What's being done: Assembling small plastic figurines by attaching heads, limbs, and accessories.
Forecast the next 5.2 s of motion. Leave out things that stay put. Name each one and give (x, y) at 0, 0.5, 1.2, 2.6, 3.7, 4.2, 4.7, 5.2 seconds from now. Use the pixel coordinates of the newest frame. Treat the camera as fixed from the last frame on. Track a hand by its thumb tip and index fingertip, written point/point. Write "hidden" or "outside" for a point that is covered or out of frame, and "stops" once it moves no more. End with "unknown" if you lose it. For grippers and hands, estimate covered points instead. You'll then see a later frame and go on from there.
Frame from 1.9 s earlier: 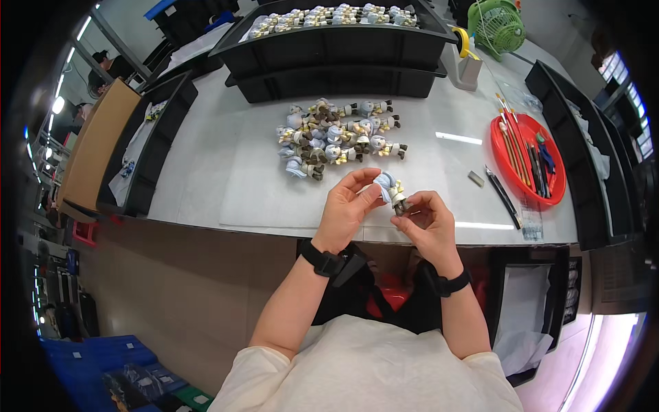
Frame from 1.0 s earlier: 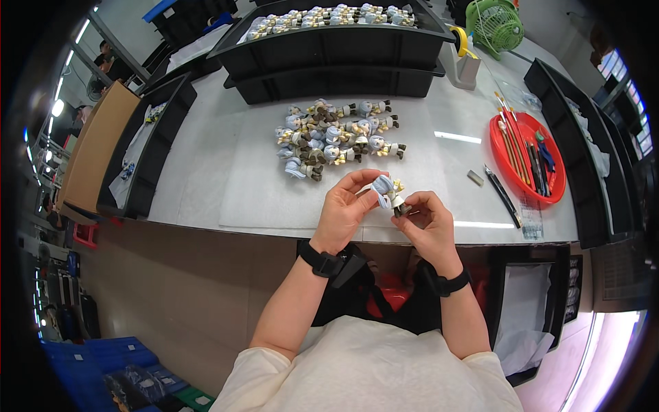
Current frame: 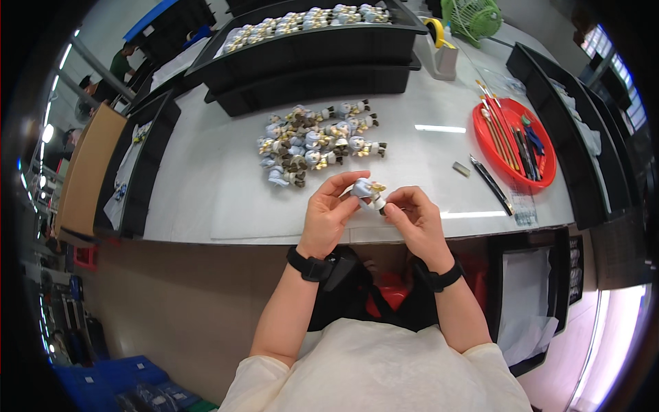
blue-haired plastic figurine: (370, 194) (466, 218) (504, 265) stops
left hand: (359, 197)/(362, 176) (338, 196)/(341, 171) (335, 190)/(338, 169) (307, 176)/(305, 158) (355, 186)/(355, 174) (357, 181)/(359, 171) (349, 177)/(358, 165) (350, 178)/(357, 164)
right hand: (389, 208)/(394, 197) (460, 233)/(472, 218) (507, 268)/(512, 264) (374, 199)/(376, 198) (383, 194)/(381, 177) (377, 200)/(372, 187) (375, 203)/(383, 190) (372, 205)/(383, 190)

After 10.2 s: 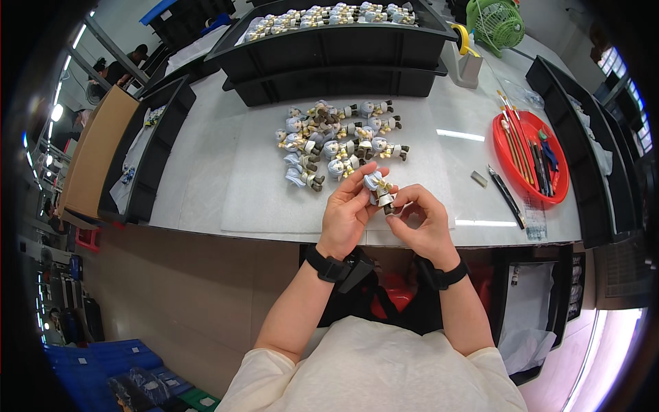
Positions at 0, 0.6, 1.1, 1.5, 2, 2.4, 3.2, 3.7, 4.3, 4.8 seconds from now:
blue-haired plastic figurine: (379, 191) (379, 189) (381, 192) (415, 213) (548, 282) (528, 276) stops
blue-haired plastic figurine: (322, 111) (322, 111) (322, 111) (322, 111) (322, 111) (322, 111) (322, 111) (325, 111) (429, 196) (410, 194)
left hand: (367, 188)/(374, 163) (365, 185)/(373, 163) (368, 189)/(374, 165) (360, 195)/(364, 166) (348, 184)/(354, 165) (350, 185)/(355, 168) (385, 204)/(393, 192) (333, 115)/(329, 101) (417, 215)/(423, 207) (393, 181)/(402, 172)
right hand: (391, 218)/(398, 204) (390, 212)/(395, 198) (397, 202)/(398, 194) (410, 231)/(413, 209) (531, 283)/(537, 281) (516, 280)/(520, 277) (516, 276)/(522, 270) (537, 262)/(546, 256) (440, 220)/(447, 189) (417, 203)/(420, 165)

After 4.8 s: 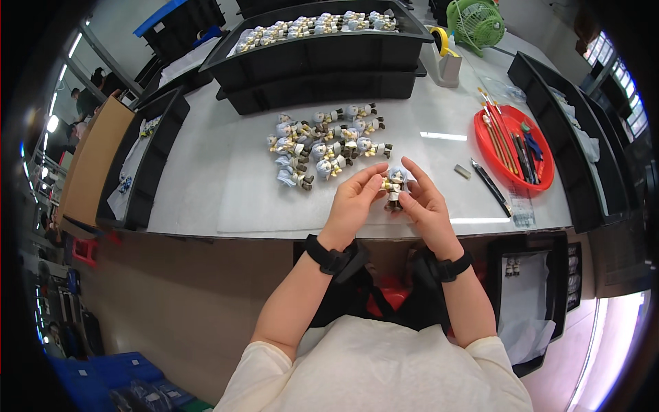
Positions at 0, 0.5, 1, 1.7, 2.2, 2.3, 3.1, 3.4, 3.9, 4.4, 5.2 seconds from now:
blue-haired plastic figurine: (395, 187) (404, 194) (405, 189) (388, 187) (395, 187) (397, 186) (386, 185) (385, 184) (381, 184) (384, 185) (391, 187)
left hand: (379, 177)/(388, 168) (374, 232)/(378, 203) (373, 203)/(375, 186) (377, 186)/(379, 168) (374, 187)/(383, 173) (374, 187)/(383, 173) (371, 183)/(378, 168) (369, 183)/(377, 167) (369, 186)/(374, 163) stops
right hand: (403, 195)/(404, 161) (408, 201)/(416, 169) (412, 192)/(419, 165) (399, 201)/(411, 167) (400, 204)/(412, 166) (402, 202)/(413, 164) (391, 208)/(412, 165) (389, 208)/(409, 168) (389, 209)/(407, 170) (402, 196)/(406, 171) (415, 191)/(408, 174)

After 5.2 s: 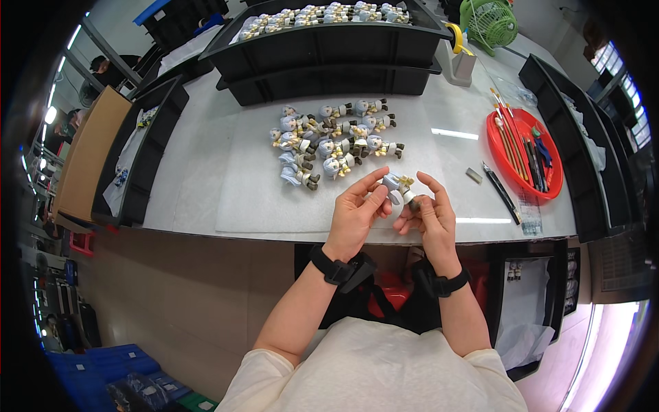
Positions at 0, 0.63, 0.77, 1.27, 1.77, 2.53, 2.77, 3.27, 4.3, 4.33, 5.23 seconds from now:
blue-haired plastic figurine: (401, 191) (401, 190) (401, 189) (395, 188) (393, 190) (394, 191) (392, 190) (402, 195) (546, 287) (541, 284) (528, 273)
right hand: (426, 196)/(418, 176) (427, 196)/(418, 176) (427, 195)/(419, 175) (402, 210)/(422, 174) (395, 217)/(420, 175) (395, 218)/(419, 175) (394, 217)/(417, 176) (403, 209)/(412, 183) (524, 287)/(533, 279) (521, 287)/(529, 279) (528, 274)/(540, 268)

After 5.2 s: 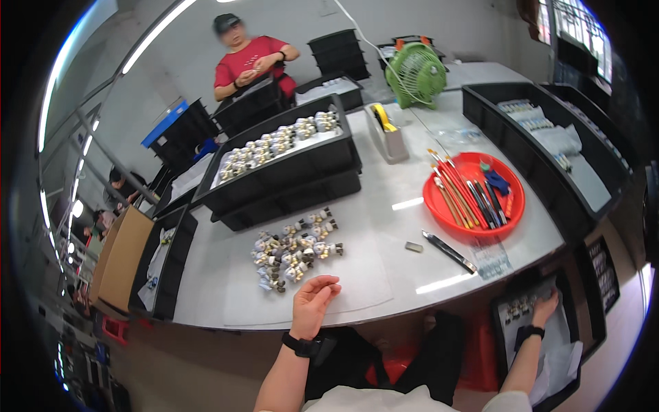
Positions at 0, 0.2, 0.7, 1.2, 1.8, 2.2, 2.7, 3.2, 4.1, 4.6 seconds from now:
blue-haired plastic figurine: (270, 243) (270, 243) (270, 243) (270, 243) (266, 248) (339, 272) (348, 272) (347, 276) (348, 280) (344, 276)
left hand: (328, 289)/(331, 279) (334, 289)/(338, 279) (341, 291)/(344, 279) (320, 305)/(324, 292) (270, 254)/(263, 246) (335, 282)/(333, 258) (333, 277)/(334, 260) (332, 278)/(334, 263) (334, 278)/(337, 265) (330, 276)/(333, 262)
right hand: (543, 300)/(554, 288) (543, 284)/(548, 277) (351, 288)/(352, 278) (351, 287)/(353, 277) (349, 292)/(351, 283) (343, 291)/(348, 271) (354, 283)/(352, 274) (355, 283)/(352, 276) (354, 292)/(354, 280) (348, 294)/(350, 276)

